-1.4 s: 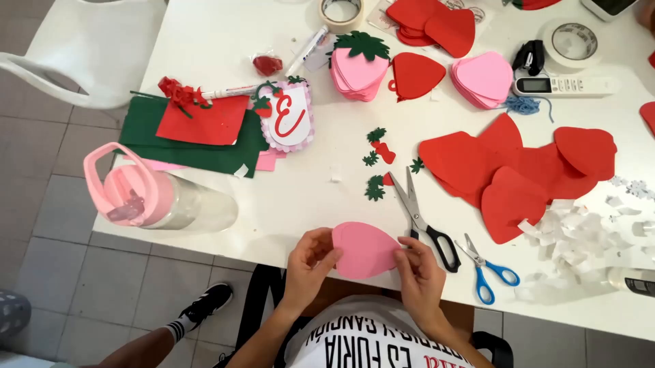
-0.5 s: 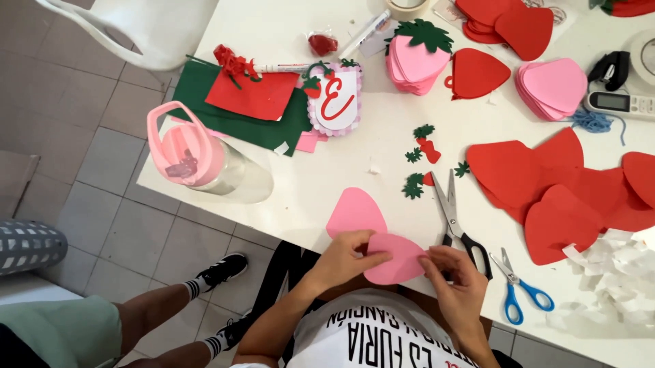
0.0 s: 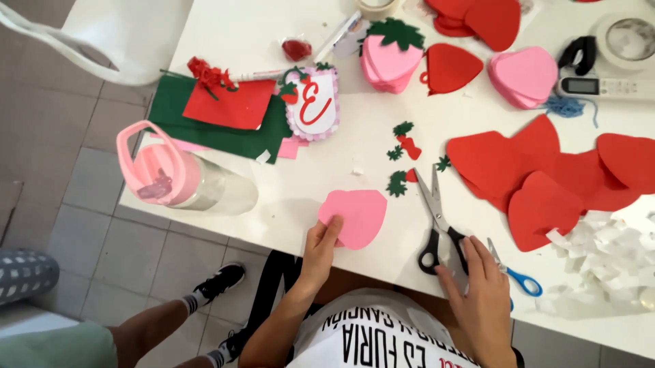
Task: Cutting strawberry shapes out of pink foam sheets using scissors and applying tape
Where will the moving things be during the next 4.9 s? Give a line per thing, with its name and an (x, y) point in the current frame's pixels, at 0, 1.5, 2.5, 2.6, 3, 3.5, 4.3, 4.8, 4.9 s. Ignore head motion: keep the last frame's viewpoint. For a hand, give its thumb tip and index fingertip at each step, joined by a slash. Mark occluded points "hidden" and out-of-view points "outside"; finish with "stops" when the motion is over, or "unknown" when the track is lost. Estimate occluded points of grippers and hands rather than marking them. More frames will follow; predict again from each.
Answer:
pink foam strawberry shape: (356, 217) (421, 220) (436, 233) (447, 236) (456, 242) (439, 246) (436, 248) (432, 248) (431, 248)
large black-handled scissors: (440, 221) (458, 260) (514, 282) (514, 282) (522, 276) (520, 277) (521, 277) (515, 274) (512, 273)
left hand: (337, 219)/(351, 214) (426, 244)/(442, 251) (420, 250)/(411, 208) (427, 259)/(436, 221) (435, 281)/(460, 231) (437, 259)/(433, 237) (441, 256)/(434, 239) (431, 243)/(425, 243) (431, 242)/(423, 245)
right hand: (441, 270)/(466, 241) (421, 307)/(431, 242) (449, 288)/(477, 269) (444, 292)/(481, 265) (451, 268)/(488, 265) (443, 275)/(482, 261) (450, 270)/(481, 259) (447, 267)/(484, 255) (447, 267)/(486, 255)

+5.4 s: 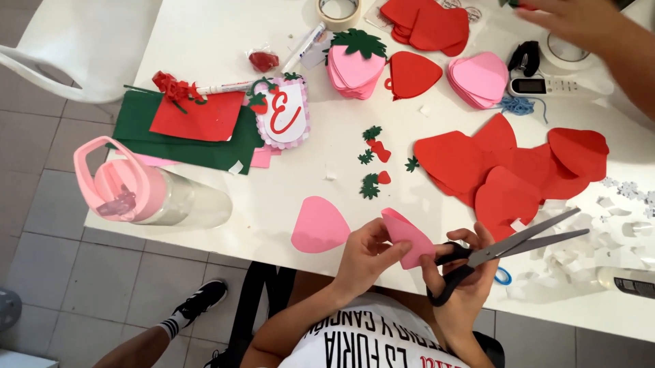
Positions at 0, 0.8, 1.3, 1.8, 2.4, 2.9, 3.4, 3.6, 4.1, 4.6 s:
pink foam strawberry shape: (407, 238) (398, 222) (398, 224) (395, 225) (391, 226) (385, 223) (381, 222) (382, 222) (382, 224) (397, 241)
large black-handled scissors: (480, 256) (421, 258) (423, 256) (422, 258) (421, 264) (419, 265) (423, 268) stops
left hand: (409, 243)/(407, 234) (397, 227)/(393, 215) (398, 227)/(390, 219) (396, 229)/(385, 221) (394, 229)/(384, 219) (386, 228)/(380, 214) (383, 228)/(377, 216) (383, 228)/(379, 215) (383, 230)/(380, 215) (397, 248)/(396, 235)
right hand: (424, 256)/(478, 226) (388, 312)/(397, 254) (387, 306)/(400, 251) (390, 307)/(400, 260) (394, 316)/(404, 266) (400, 322)/(400, 267) (406, 325)/(406, 272) (407, 326)/(408, 273) (408, 324)/(410, 275) (411, 333)/(417, 289)

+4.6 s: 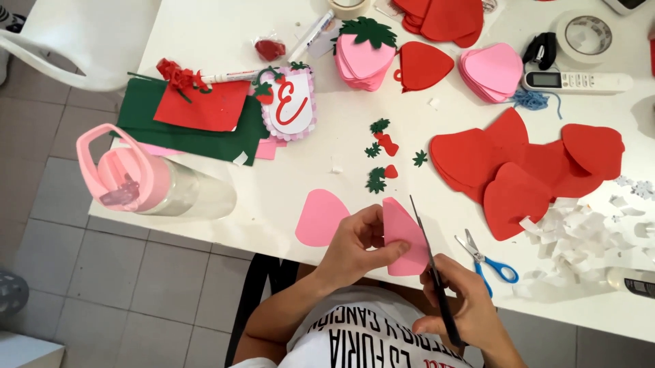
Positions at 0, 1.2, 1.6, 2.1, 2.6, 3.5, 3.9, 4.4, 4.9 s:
pink foam strawberry shape: (405, 238) (399, 246) (401, 258) (404, 259) (403, 260) (403, 270) (405, 272) (404, 272) (400, 272)
left hand: (405, 245)/(404, 232) (393, 231)/(389, 240) (405, 245)/(395, 254) (406, 244)/(400, 252) (405, 244)/(394, 254) (410, 247)/(397, 263) (412, 248)/(396, 264) (411, 248)/(397, 264) (406, 243)/(402, 254)
right hand: (418, 331)/(424, 286) (414, 328)/(425, 283) (409, 333)/(417, 283) (415, 335)/(409, 281) (415, 332)/(411, 283) (417, 341)/(404, 272) (416, 341)/(406, 282) (416, 339)/(410, 285) (413, 337)/(412, 293)

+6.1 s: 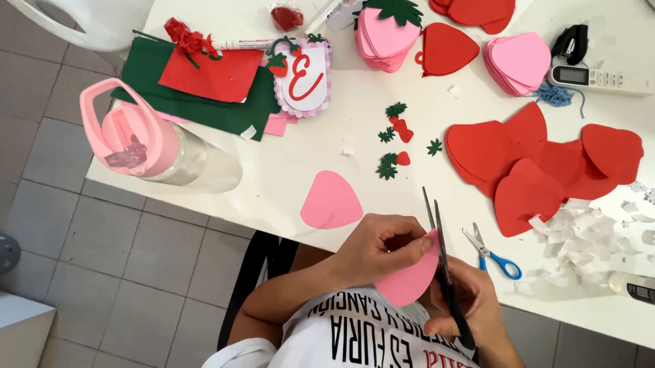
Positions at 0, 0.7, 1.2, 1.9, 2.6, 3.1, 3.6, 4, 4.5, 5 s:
pink foam strawberry shape: (410, 271) (402, 272) (403, 274) (399, 273) (394, 248) (389, 246) (414, 224) (419, 214) (420, 218) (415, 225)
large black-handled scissors: (443, 262) (445, 266) (445, 263) (448, 268) (452, 228) (448, 223) stops
left hand: (426, 243)/(424, 255) (424, 244)/(414, 259) (433, 251)/(414, 266) (428, 251)/(407, 266) (417, 228)/(414, 241) (412, 219)/(414, 237) (412, 248)/(417, 234) (412, 210)/(411, 217) (416, 202)/(395, 226) (394, 203)/(398, 208)
right hand: (423, 330)/(420, 280) (431, 334)/(421, 270) (433, 336)/(425, 278) (438, 339)/(421, 265) (448, 276)/(455, 229) (444, 262)/(450, 227) (441, 232)/(445, 232) (432, 238)/(430, 230) (432, 243)/(436, 220) (425, 254)/(442, 226)

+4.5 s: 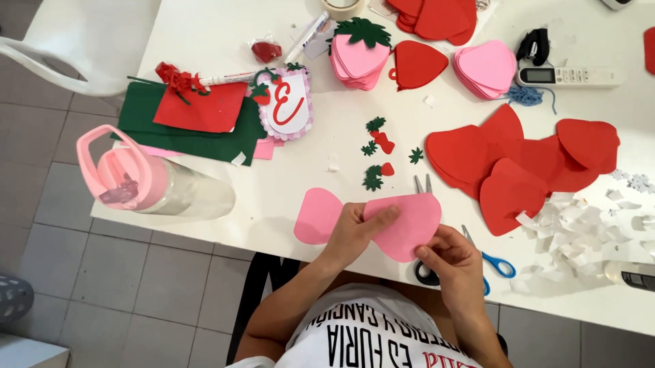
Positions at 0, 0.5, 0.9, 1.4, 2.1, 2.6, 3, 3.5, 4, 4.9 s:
pink foam strawberry shape: (404, 225) (401, 233) (371, 237) (347, 221) (320, 217) (321, 218) (323, 221) (324, 218) (323, 218) (349, 203)
pink foam strawberry shape: (318, 216) (318, 216) (323, 214) (302, 223) hidden hidden hidden hidden hidden (331, 226)
left hand: (396, 210)/(379, 235) (378, 213)/(383, 218) (322, 237)/(322, 218) (299, 223)/(305, 202) (295, 224)/(296, 215) (308, 228)/(303, 212) (311, 229)/(303, 211) (304, 222)/(303, 208) (296, 221)/(299, 205) (336, 212)/(333, 200)
right hand: (419, 249)/(422, 226) (415, 260)/(429, 231) (379, 251)/(372, 238) (359, 236)/(363, 237) (336, 232)/(345, 204) (335, 236)/(346, 203) (338, 225)/(344, 197) (339, 223)/(348, 197) (338, 223)/(350, 199) (440, 262)/(455, 237)

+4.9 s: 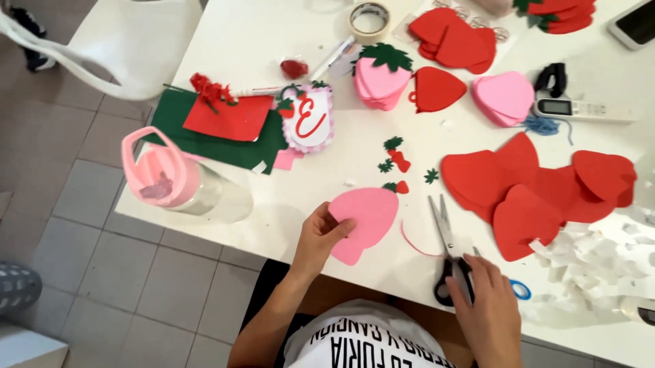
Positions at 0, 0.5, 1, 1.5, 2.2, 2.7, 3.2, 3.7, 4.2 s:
pink foam strawberry shape: (365, 216) (394, 205) (424, 225) (427, 228) (432, 238) (452, 247) (447, 258) (448, 258) (441, 252)
large black-handled scissors: (450, 251) (456, 254) (461, 263) (459, 263) (506, 279) (505, 271) (502, 265) stops
left hand: (353, 223)/(350, 212) (400, 222)/(403, 235) (428, 240)/(422, 258) (433, 245)/(433, 269) (426, 253)/(423, 210) (460, 283)/(468, 229) (445, 254)/(437, 251) (444, 261)/(459, 249) (438, 256)/(448, 241)
right hand: (451, 281)/(467, 257) (452, 292)/(472, 261) (436, 315)/(431, 257) (426, 313)/(430, 259) (450, 299)/(475, 268) (448, 274)/(477, 266) (445, 273)/(471, 264) (447, 274)/(477, 260) (446, 280)/(472, 264)

